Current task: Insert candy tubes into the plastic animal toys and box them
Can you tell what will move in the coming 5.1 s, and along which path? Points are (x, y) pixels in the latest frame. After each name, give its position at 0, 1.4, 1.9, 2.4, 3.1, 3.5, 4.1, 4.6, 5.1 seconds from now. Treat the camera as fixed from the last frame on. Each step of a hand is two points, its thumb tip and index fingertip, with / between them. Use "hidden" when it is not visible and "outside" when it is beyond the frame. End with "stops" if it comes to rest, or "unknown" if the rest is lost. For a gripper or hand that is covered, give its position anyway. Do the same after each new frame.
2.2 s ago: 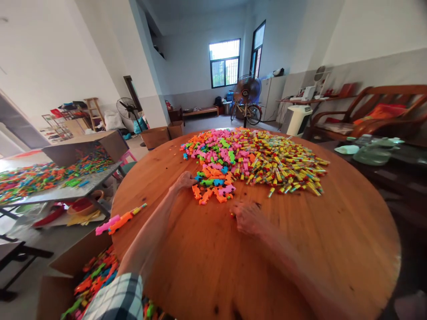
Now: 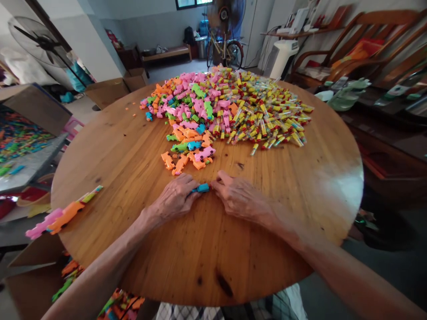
blue plastic animal toy: (199, 188) hidden (92, 241) stops
yellow candy tube: (213, 188) hidden hidden (124, 220) stops
pink plastic animal toy: (205, 154) (205, 154) (208, 152) (217, 178) (220, 177) (220, 178) (218, 180) (165, 202) (163, 201)
yellow candy tube: hidden hidden (239, 163) (232, 176) (230, 179) (228, 180) (226, 183) (180, 194) (181, 189)
orange plastic animal toy: (197, 161) (197, 161) (197, 161) (197, 161) (197, 161) (197, 161) (197, 161) (204, 161) (215, 172)
left hand: (201, 191)/(199, 193) (147, 198)/(144, 187) (207, 154)/(203, 155) (214, 179)/(213, 179) (223, 177)/(220, 181) (223, 178)/(220, 181) (220, 180)/(216, 182) (176, 195)/(175, 185) (218, 175)/(208, 180)
right hand: (222, 193)/(215, 190) (246, 154)/(246, 155) (248, 171)/(246, 171) (243, 181)/(239, 181) (243, 185)/(234, 183) (242, 187)/(231, 183) (236, 192)/(230, 189) (211, 168)/(212, 166) (240, 139)/(240, 150)

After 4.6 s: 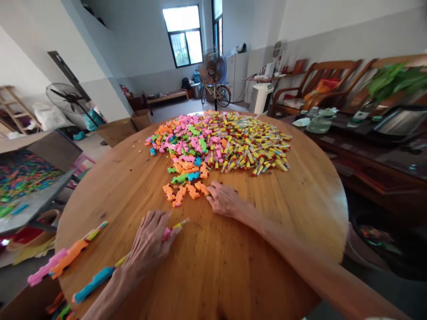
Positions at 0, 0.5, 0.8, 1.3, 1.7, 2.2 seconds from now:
orange plastic animal toy: (202, 188) (214, 199) (217, 198) (213, 213) stops
left hand: (176, 227)/(175, 216) (214, 204)/(206, 209) (219, 203)/(215, 205) (214, 217)/(217, 213) (217, 214)/(216, 217) (217, 214)/(219, 216)
right hand: (208, 197)/(208, 195) (230, 169)/(232, 178) (230, 167)/(231, 172) (244, 214)/(238, 213) (241, 218)/(232, 215) (241, 218)/(230, 213)

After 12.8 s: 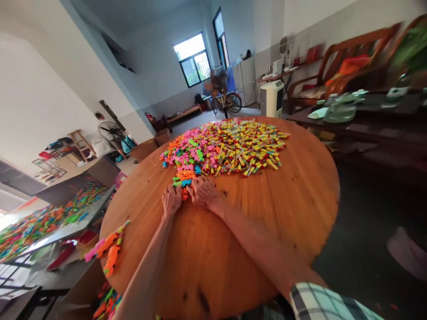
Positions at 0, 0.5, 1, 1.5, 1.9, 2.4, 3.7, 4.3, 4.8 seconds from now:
orange plastic animal toy: hidden (198, 184) (198, 184) (192, 193) (184, 214) (189, 216) (194, 210) stops
yellow candy tube: hidden hidden hidden hidden (212, 186) (210, 198) (201, 208) stops
right hand: (192, 187)/(195, 184) (215, 177)/(217, 174) (219, 180)/(218, 177) (218, 178)/(219, 176) (217, 189)/(215, 188) (214, 204)/(213, 204) (205, 213)/(203, 215) (207, 218)/(205, 220) unknown

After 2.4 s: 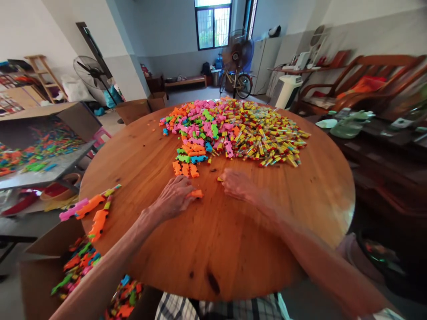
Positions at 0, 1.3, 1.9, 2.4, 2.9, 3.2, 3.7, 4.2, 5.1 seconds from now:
orange plastic animal toy: (195, 194) (203, 190) (203, 192) (201, 189) (203, 191) (199, 190) (199, 190) (201, 192) (144, 201)
yellow candy tube: (220, 180) (211, 190) (211, 194) (210, 192) (210, 190) (209, 189) hidden hidden (155, 188)
left hand: (194, 195)/(198, 193) (200, 190)/(199, 194) (200, 190)/(199, 193) (198, 194)/(200, 188) (199, 192)/(197, 194) (198, 193)/(195, 195) (199, 193)/(196, 195) (199, 192)/(196, 196) (150, 199)/(148, 194)
right hand: (225, 187)/(222, 186) (215, 194)/(211, 195) (217, 199)/(212, 200) unknown

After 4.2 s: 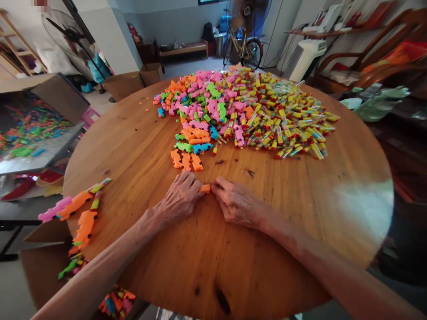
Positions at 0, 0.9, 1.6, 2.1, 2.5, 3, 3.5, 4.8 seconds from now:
orange plastic animal toy: (205, 188) (137, 200) (131, 206) stops
yellow candy tube: hidden (150, 183) (141, 183) stops
orange plastic animal toy: (196, 162) (196, 162) (205, 169) (204, 172) (209, 174) (210, 174) (210, 174) (143, 217)
yellow candy tube: (216, 148) (216, 147) (219, 172) (221, 172) (220, 173) (219, 174) (219, 174) hidden
left hand: (203, 190)/(199, 194) (143, 200)/(141, 193) (208, 172)/(207, 170) (212, 175)/(207, 173) (211, 177)/(207, 180) (211, 177)/(208, 179) (211, 176)/(209, 179) (183, 180)/(179, 177)
right hand: (221, 198)/(213, 196) (221, 158)/(215, 157) (227, 183)/(222, 180) (228, 177)/(222, 175) unknown

